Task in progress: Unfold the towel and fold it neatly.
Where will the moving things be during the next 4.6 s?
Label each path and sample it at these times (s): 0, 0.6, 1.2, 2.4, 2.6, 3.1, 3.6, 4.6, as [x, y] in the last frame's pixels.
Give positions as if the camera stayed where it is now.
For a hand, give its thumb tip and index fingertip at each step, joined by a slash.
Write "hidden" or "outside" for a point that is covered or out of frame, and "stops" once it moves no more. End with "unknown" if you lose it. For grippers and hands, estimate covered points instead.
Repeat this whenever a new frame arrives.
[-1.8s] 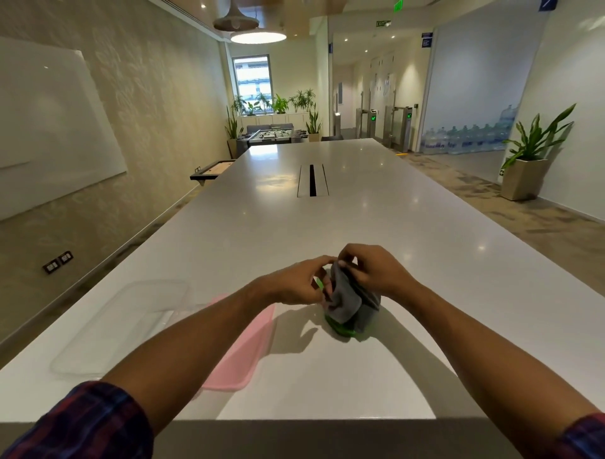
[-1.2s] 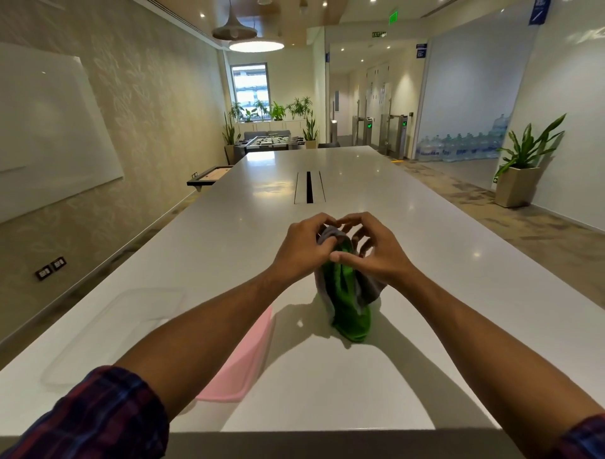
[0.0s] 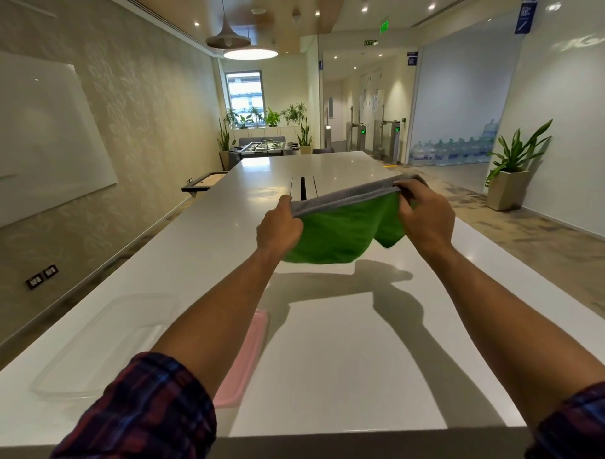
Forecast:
green and gray towel: [348, 222] [354, 301] [363, 323] [324, 322] [316, 323] [315, 323] stops
left hand: [294, 217]/[292, 202] [293, 311]/[306, 313] [330, 326]/[315, 325] [313, 288]/[308, 288] [288, 278]/[291, 284] [281, 275]/[275, 258] [278, 275]/[285, 267] [279, 283]/[286, 272]
right hand: [402, 188]/[399, 179] [403, 320]/[389, 317] [392, 297]/[406, 299] [330, 250]/[331, 239] [297, 254]/[295, 249] [311, 313]/[325, 300] [317, 312]/[323, 310] [338, 281]/[337, 264]

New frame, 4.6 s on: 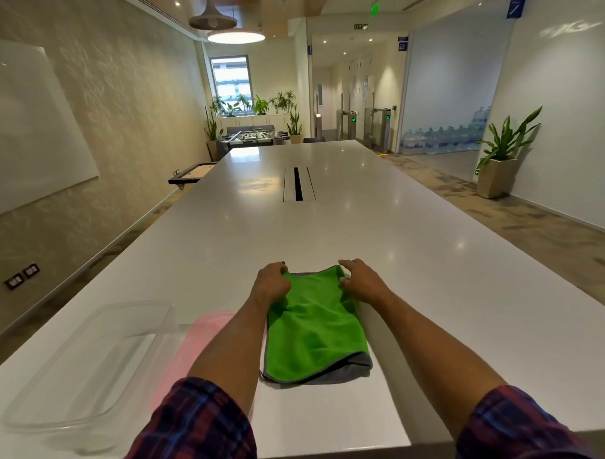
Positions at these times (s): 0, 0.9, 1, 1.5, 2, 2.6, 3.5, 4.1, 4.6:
green and gray towel: [315, 326] [317, 321] [318, 321] [320, 315] [314, 303] [316, 304] [318, 303] [320, 310] [313, 299]
left hand: [280, 284]/[286, 271] [277, 285]/[279, 263] [277, 289]/[280, 270] [316, 290]/[298, 295] [334, 322]/[297, 284] [340, 332]/[305, 311] [312, 347]/[305, 331] [309, 368]/[296, 351] [347, 330]/[313, 315]
right hand: [342, 280]/[340, 261] [345, 270]/[346, 265] [339, 270]/[347, 263] [330, 287]/[339, 286] [343, 339]/[351, 328] [362, 343]/[363, 329] [359, 345]/[354, 318] [375, 358]/[356, 335] [348, 298]/[352, 293]

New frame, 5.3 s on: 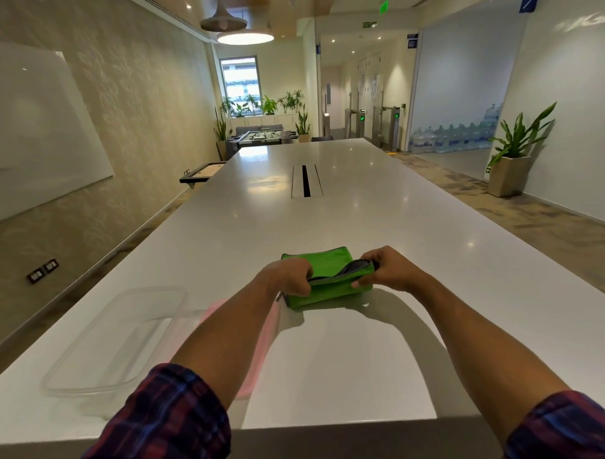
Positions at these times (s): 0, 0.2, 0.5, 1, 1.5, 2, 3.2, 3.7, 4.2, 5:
green and gray towel: [325, 280] [328, 281] [333, 303] [327, 298] [321, 297] [324, 292] [331, 289] [298, 293] [303, 295] [308, 297]
left hand: [298, 288]/[299, 288] [295, 293]/[298, 291] [292, 304]/[295, 304] [286, 285]/[284, 289] [281, 283]/[276, 267] [324, 289]/[326, 278] [318, 298]/[308, 279] [273, 261]/[273, 272] [291, 284]/[289, 261] [305, 286]/[294, 270]
right hand: [355, 288]/[357, 279] [359, 273]/[356, 270] [364, 293]/[356, 287] [349, 272]/[355, 276] [352, 268]/[358, 265] [329, 290]/[329, 295] [338, 266]/[348, 256] [296, 294]/[290, 269] [312, 308]/[293, 299] [311, 281]/[317, 286]

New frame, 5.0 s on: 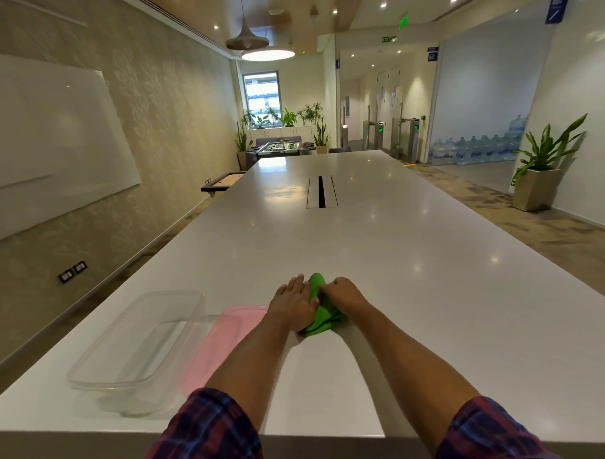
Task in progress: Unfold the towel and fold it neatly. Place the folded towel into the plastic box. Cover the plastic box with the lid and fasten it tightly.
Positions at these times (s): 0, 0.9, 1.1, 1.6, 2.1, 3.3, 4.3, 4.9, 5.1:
green and gray towel: [319, 307] [161, 294] [125, 316] [121, 352] [128, 350] [114, 375] stops
pink plastic lid: [227, 349] [227, 349] [227, 349] [227, 349] [227, 349] [248, 321] [171, 311] [152, 324] [149, 326]
left hand: [316, 296]/[306, 279] [183, 275]/[180, 283] [162, 292]/[157, 300] [157, 331]/[152, 320] [150, 357]/[147, 346] [256, 271]/[239, 262] [152, 282]/[144, 291] [122, 301]/[110, 307] [119, 305]/[106, 310]
right hand: [322, 291]/[328, 297] [201, 282]/[213, 268] [165, 310]/[174, 294] [161, 332]/[168, 319] [164, 329]/[172, 334] [280, 268]/[282, 271] [177, 348]/[147, 354] [163, 368]/[142, 349] [160, 369]/[139, 354]

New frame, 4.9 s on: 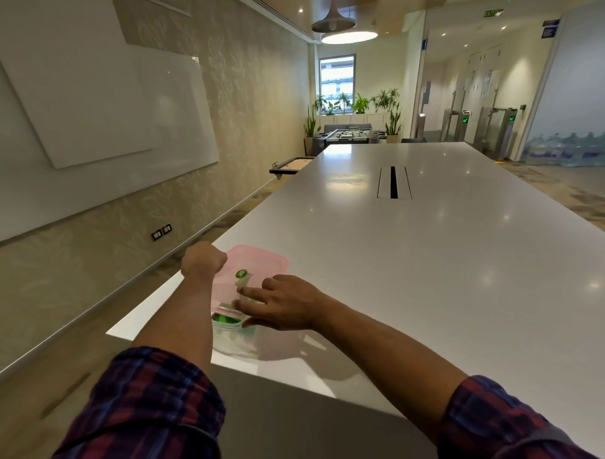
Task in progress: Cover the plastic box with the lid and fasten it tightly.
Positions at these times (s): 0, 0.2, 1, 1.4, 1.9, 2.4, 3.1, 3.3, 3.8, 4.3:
pink plastic lid: [245, 279] [242, 281] [254, 273] [252, 271] [249, 271] [251, 272] [252, 273] [251, 274] [250, 275] [265, 267]
clear plastic box: [238, 317] [238, 317] [260, 288] [257, 280] [252, 277] [250, 281] [251, 281] [250, 280] [250, 281] [271, 273]
left hand: [217, 257]/[207, 261] [214, 261]/[203, 263] [224, 260]/[217, 267] [226, 263]/[221, 270] [228, 262]/[221, 271] [226, 255]/[214, 271] [224, 257]/[216, 274] [223, 258]/[215, 274] [223, 255]/[214, 276] [236, 251]/[224, 265]
right hand: [251, 319]/[236, 299] [249, 319]/[233, 302] [264, 308]/[249, 292] [258, 310]/[241, 291] [251, 309]/[242, 294] [283, 249]/[294, 259] [284, 249]/[291, 260] [264, 247]/[264, 233] [244, 254]/[246, 245] [296, 245]/[303, 255]

